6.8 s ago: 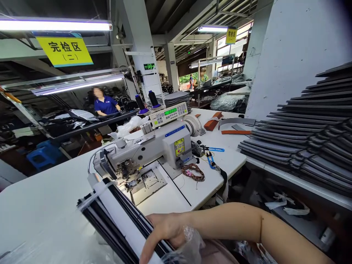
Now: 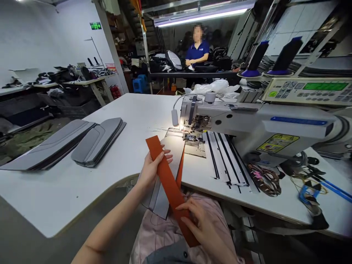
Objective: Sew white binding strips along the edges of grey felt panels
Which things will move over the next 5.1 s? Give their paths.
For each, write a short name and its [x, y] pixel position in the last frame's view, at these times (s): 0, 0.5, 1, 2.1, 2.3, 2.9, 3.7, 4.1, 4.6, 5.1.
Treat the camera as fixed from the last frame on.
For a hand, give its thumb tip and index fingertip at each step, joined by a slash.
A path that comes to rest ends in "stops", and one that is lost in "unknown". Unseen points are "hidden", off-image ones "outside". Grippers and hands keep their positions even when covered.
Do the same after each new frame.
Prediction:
grey panel with orange edge: [162, 180] [169, 168] [165, 172] [168, 165] [166, 165] [164, 163] [165, 164] [164, 170] [166, 164] [167, 161]
loose orange strip: [172, 189] [219, 182] hidden hidden hidden hidden hidden hidden hidden hidden
white binding strip: hidden hidden hidden [208, 152] [196, 161] [175, 178] [177, 172] [179, 174] [179, 169] [179, 164]
left hand: [165, 151]/[162, 146] [184, 158]/[190, 162] [181, 149]/[184, 147] [182, 146]/[185, 146] [182, 146]/[185, 147] [178, 142]/[182, 142] [181, 148]/[185, 147] [183, 148]/[185, 149] stops
right hand: [183, 214]/[177, 212] [209, 197]/[203, 184] unknown

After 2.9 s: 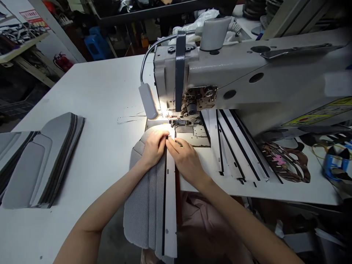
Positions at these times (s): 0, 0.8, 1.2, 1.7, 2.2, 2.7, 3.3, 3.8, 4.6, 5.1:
grey panel with orange edge: [147, 192] [151, 184] [152, 189] [154, 182] [154, 176] [154, 169] [152, 149] [151, 138] [152, 129] [154, 126]
white binding strip: [171, 194] [172, 185] [175, 183] [173, 176] [172, 169] [171, 159] [172, 149] [172, 138] [173, 130] [173, 128]
left hand: [164, 136]/[169, 135] [170, 143]/[176, 139] [172, 143]/[176, 142] [174, 138]/[175, 139] [173, 141]/[178, 139] [172, 142]/[178, 139] [172, 144]/[178, 139] [171, 145]/[178, 138] [173, 140]/[176, 137] [172, 140]/[174, 141]
right hand: [174, 149]/[165, 141] [178, 177]/[176, 176] [179, 210]/[178, 219] [182, 208]/[179, 181] [180, 197]/[174, 175] [176, 184]/[171, 164] [172, 191]/[172, 166] [172, 174]/[172, 157] [172, 153]/[179, 131] [174, 149]/[179, 135]

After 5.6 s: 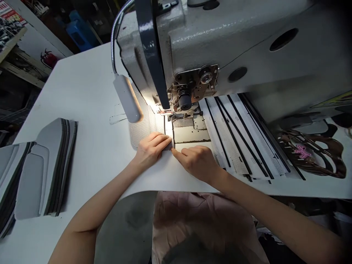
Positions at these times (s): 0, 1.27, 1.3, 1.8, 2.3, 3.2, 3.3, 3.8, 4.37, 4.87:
grey panel with orange edge: [143, 128] [148, 109] [147, 109] [147, 108] [133, 135] [94, 207] [127, 201] [97, 215] [113, 216] [114, 232]
long grey felt panel: [11, 160] [11, 160] [11, 160] [11, 160] [11, 160] outside outside [108, 202] [148, 224] [149, 210]
left hand: [165, 143]/[173, 141] [163, 123]/[167, 121] [162, 122]/[167, 121] [161, 124]/[165, 123] unknown
right hand: [185, 151]/[177, 155] [181, 134]/[171, 130] [181, 134]/[171, 130] [180, 136]/[173, 133] [200, 148]/[197, 135] [68, 173]/[35, 159] [101, 166]/[94, 148] [111, 180]/[122, 169] [161, 176]/[152, 173] [171, 162]/[166, 168]

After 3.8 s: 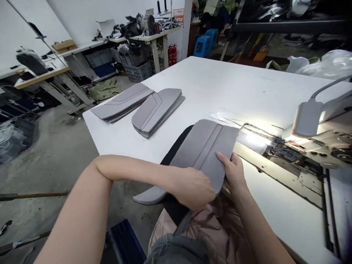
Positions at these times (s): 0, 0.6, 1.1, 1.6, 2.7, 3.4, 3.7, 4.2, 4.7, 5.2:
grey panel with orange edge: [176, 158] [193, 169] [196, 177] [209, 163] hidden [228, 140] [228, 140] [235, 139] stops
long grey felt panel: [195, 158] [207, 199] [216, 191] [225, 181] [217, 179] [211, 182] [215, 186] [223, 183] [235, 179] [231, 178]
white binding strip: hidden hidden hidden hidden hidden outside [267, 185] [262, 202] [253, 201] [255, 194]
left hand: [207, 196]/[211, 201] [256, 150]/[257, 149] [264, 155]/[260, 152] [276, 148]/[269, 145] [269, 157]/[276, 161] [266, 157]/[277, 161] [267, 157]/[282, 163] [273, 166]/[283, 167] [267, 165]/[274, 168] [275, 160]/[274, 161]
right hand: [219, 148]/[217, 148] [256, 181]/[246, 172] [269, 181]/[253, 180] [278, 173]/[261, 174] [340, 205]/[335, 202] outside [277, 219]/[263, 188] [251, 208]/[247, 181] [259, 213]/[267, 188] [256, 206]/[263, 182]

